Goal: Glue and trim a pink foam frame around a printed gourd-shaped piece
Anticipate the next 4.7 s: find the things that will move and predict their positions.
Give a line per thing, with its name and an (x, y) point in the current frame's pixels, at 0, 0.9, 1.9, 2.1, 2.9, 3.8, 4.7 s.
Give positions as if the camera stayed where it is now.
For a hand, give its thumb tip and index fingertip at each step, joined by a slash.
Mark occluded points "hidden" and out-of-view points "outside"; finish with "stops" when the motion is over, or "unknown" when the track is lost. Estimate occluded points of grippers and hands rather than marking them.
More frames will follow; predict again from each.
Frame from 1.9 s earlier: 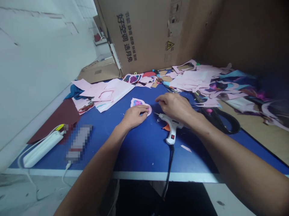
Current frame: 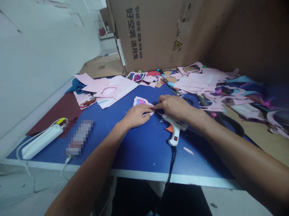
white hot glue gun with orange trigger: (175, 127) (175, 127) (175, 127) (175, 127) (174, 125) (182, 125) (187, 130)
left hand: (148, 115)/(154, 113) (143, 112)/(154, 114) (141, 113)/(153, 115) (142, 114)/(153, 115) (145, 113)/(154, 113) (142, 114)/(145, 110) unknown
right hand: (163, 107)/(153, 108) (162, 107)/(152, 109) (179, 108)/(176, 110) (183, 123)/(182, 126) (170, 128)/(178, 130) (180, 133)/(193, 131) (181, 131)/(182, 133)

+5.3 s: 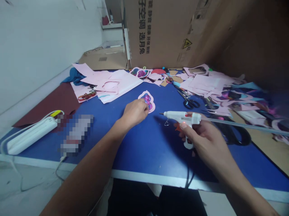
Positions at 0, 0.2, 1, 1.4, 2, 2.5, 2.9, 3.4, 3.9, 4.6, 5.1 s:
white hot glue gun with orange trigger: (186, 121) (179, 116) (169, 112) (169, 112) (169, 112) (171, 112) (172, 111) (170, 112) (167, 113) (191, 131) (195, 138)
right hand: (178, 121)/(178, 122) (173, 116)/(175, 122) (165, 112)/(166, 118) (164, 113)/(166, 119) (164, 113)/(166, 120) (166, 112)/(168, 119) (167, 111)/(168, 117) (165, 113)/(167, 119) (163, 114)/(165, 121) (192, 127)/(185, 133) unknown

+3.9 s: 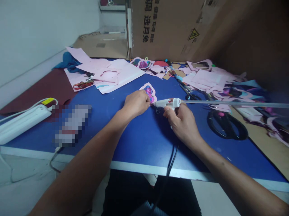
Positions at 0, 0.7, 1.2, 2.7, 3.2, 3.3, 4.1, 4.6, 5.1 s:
white hot glue gun with orange trigger: (171, 106) (194, 125) (196, 131) stops
left hand: (146, 103)/(149, 106) (146, 103)/(147, 106) (145, 103)/(146, 107) (147, 103)/(148, 106) (148, 103)/(152, 103) (148, 104)/(152, 105) (140, 96)/(147, 96) (141, 96)/(147, 95) (139, 95)/(145, 94)
right hand: (166, 106)/(167, 114) (195, 120)/(187, 126) unknown

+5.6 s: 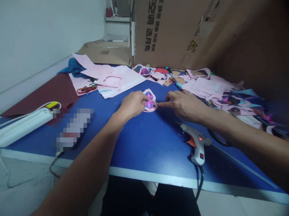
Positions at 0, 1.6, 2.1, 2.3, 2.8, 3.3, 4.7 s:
white hot glue gun with orange trigger: (197, 139) (197, 139) (197, 139) (197, 139) (197, 139) (198, 137) (205, 127)
left hand: (143, 102)/(151, 102) (148, 110)/(153, 112) (147, 110)/(153, 112) unknown
right hand: (171, 105)/(157, 105) (166, 103)/(153, 103) (168, 100)/(156, 99) (176, 101)/(164, 98) (196, 148)/(202, 139) (194, 144)/(201, 139) (200, 126)/(190, 131)

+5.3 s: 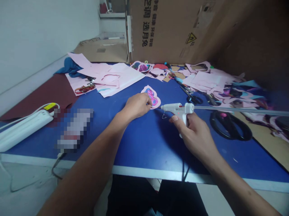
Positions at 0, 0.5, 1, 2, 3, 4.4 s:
white hot glue gun with orange trigger: (180, 112) (174, 112) (172, 111) (171, 111) (184, 114) (200, 118)
right hand: (173, 115)/(174, 122) (166, 116)/(167, 119) (164, 116)/(164, 116) (163, 116)/(165, 116) (176, 113)/(174, 122) (196, 115)/(189, 118)

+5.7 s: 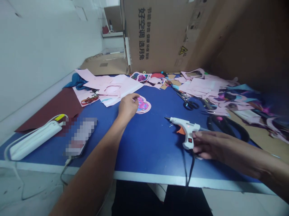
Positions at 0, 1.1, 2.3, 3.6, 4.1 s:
pink foam frame with printed gourd-shaped piece: (141, 104) (143, 107) (159, 80) (165, 76) (164, 75)
left hand: (137, 102)/(140, 98) (135, 104)/(133, 101) (157, 92)/(155, 99) (162, 95)/(158, 100) (162, 96)/(158, 100)
right hand: (191, 135)/(189, 138) (138, 100)/(141, 98) (167, 93)/(166, 100) (163, 95)/(165, 102) (163, 95)/(164, 102)

